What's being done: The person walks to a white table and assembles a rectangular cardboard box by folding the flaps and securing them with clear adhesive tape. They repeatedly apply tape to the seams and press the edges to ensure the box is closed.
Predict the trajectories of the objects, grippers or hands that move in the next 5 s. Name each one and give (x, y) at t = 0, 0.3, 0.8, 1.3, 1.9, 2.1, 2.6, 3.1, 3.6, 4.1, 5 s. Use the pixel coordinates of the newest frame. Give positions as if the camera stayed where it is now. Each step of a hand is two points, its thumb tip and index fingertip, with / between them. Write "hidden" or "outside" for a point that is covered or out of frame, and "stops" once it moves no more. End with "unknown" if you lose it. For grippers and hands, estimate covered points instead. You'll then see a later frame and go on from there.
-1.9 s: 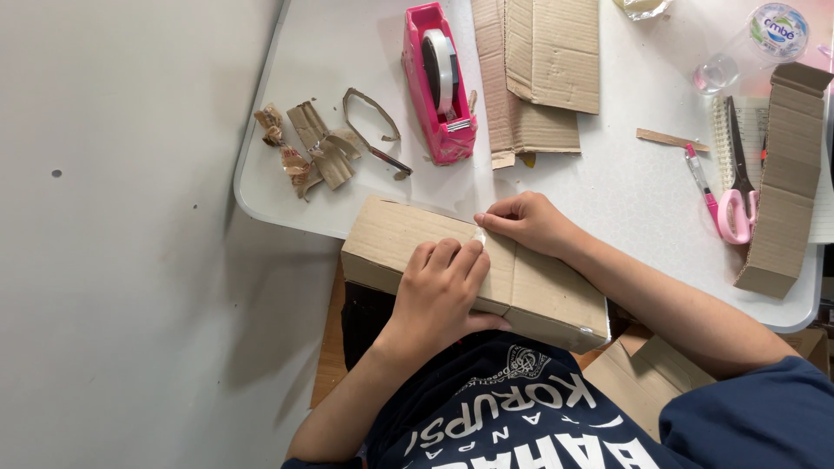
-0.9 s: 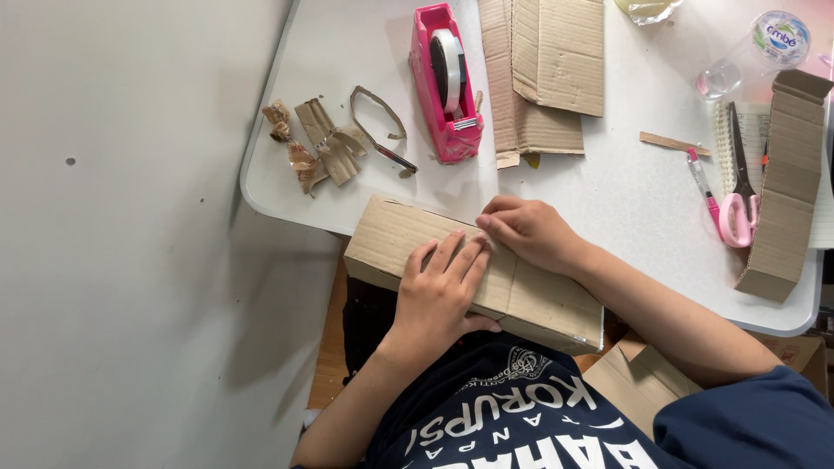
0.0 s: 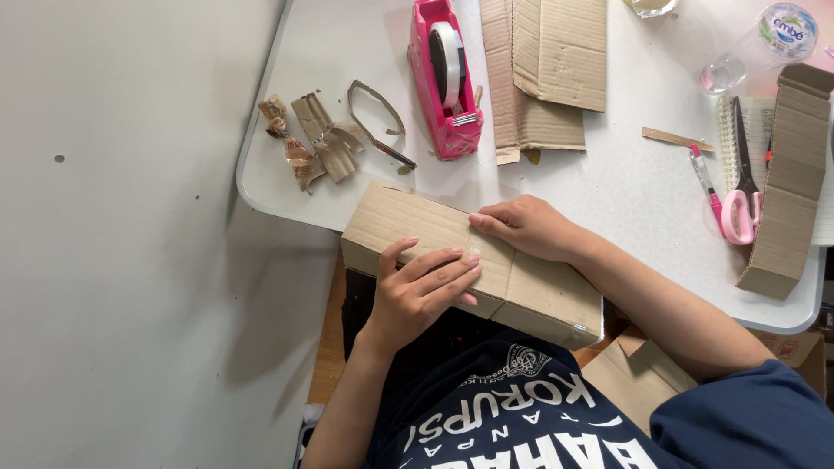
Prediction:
long rectangular cardboard box: (477, 267) (479, 265) (479, 254) (510, 241) (543, 210) (540, 211) (535, 204) (527, 202) (529, 201) (542, 199) (555, 195)
left hand: (479, 296)/(481, 272) (480, 288)/(482, 266) (375, 242)/(361, 227) (404, 242)/(391, 216) (454, 246)/(399, 194) (458, 243)/(416, 171) (433, 194)/(434, 184) (411, 201)/(415, 168) (429, 200)/(434, 180) (414, 163)/(416, 145) (451, 186)/(449, 171)
right hand: (472, 216)/(487, 236) (475, 208)/(488, 234) (481, 202)/(497, 227) (593, 228)/(604, 199) (519, 232)/(534, 173) (509, 227)/(524, 173) (491, 198)/(506, 158) (617, 168)/(607, 151) (614, 169)/(626, 137) (700, 185)/(699, 172) (650, 191)/(647, 182)

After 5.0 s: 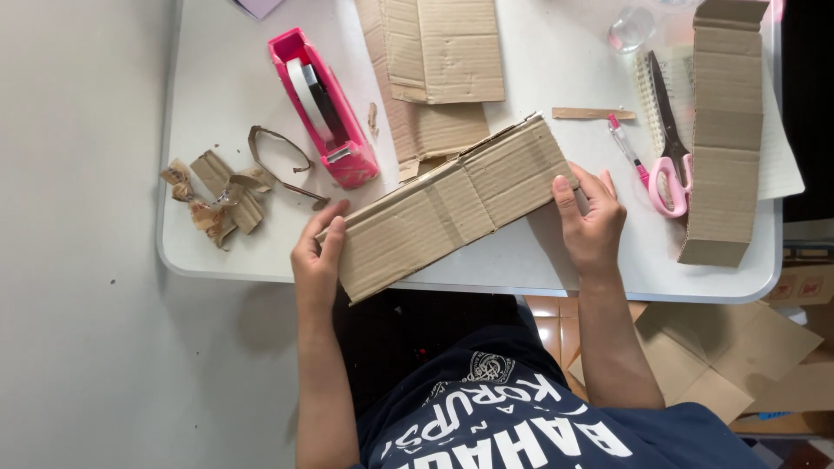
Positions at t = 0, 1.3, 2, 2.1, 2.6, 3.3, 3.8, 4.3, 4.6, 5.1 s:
long rectangular cardboard box: (451, 206) (304, 264) (347, 290) (350, 293) (324, 307) (327, 295) (335, 281) (341, 275) (340, 276) (354, 274)
left hand: (342, 219)/(344, 200) (295, 304)/(271, 277) (217, 364)/(248, 305) (188, 393)/(221, 314) (222, 348)/(230, 316) (213, 350)/(234, 316) (239, 346)/(250, 307) (207, 344)/(210, 300) (251, 344)/(221, 305) (261, 359)/(242, 305)
right hand: (556, 179)/(558, 167) (477, 273)/(464, 204) (457, 225)/(462, 188) (455, 226)/(463, 192) (437, 219)/(422, 218) (529, 186)/(521, 184) (501, 193)/(479, 209) (435, 226)/(452, 186) (439, 219)/(460, 183) (460, 212)/(467, 194)

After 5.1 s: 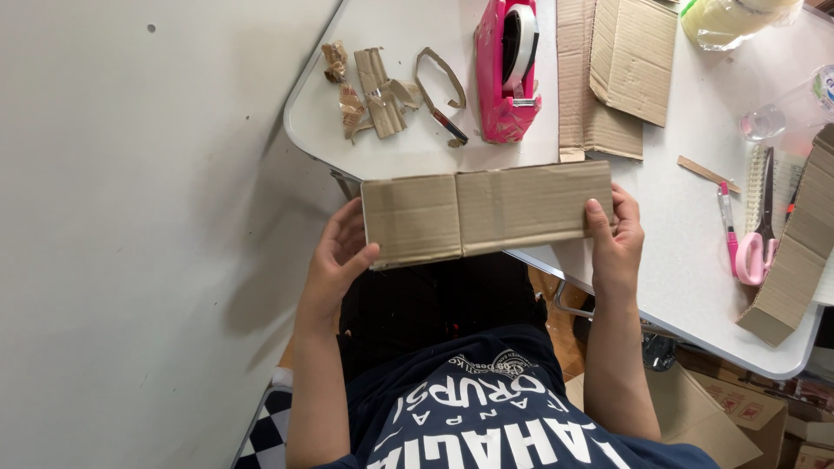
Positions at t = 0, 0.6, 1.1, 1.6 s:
long rectangular cardboard box: (486, 212) (446, 249) (449, 300) (683, 200)
left hand: (384, 248)/(360, 198) (290, 262)/(305, 201) (339, 269)/(334, 189) (469, 265)/(462, 220)
right hand: (592, 201)/(596, 191) (641, 213)/(606, 191) (457, 289)/(420, 247) (696, 215)/(682, 219)

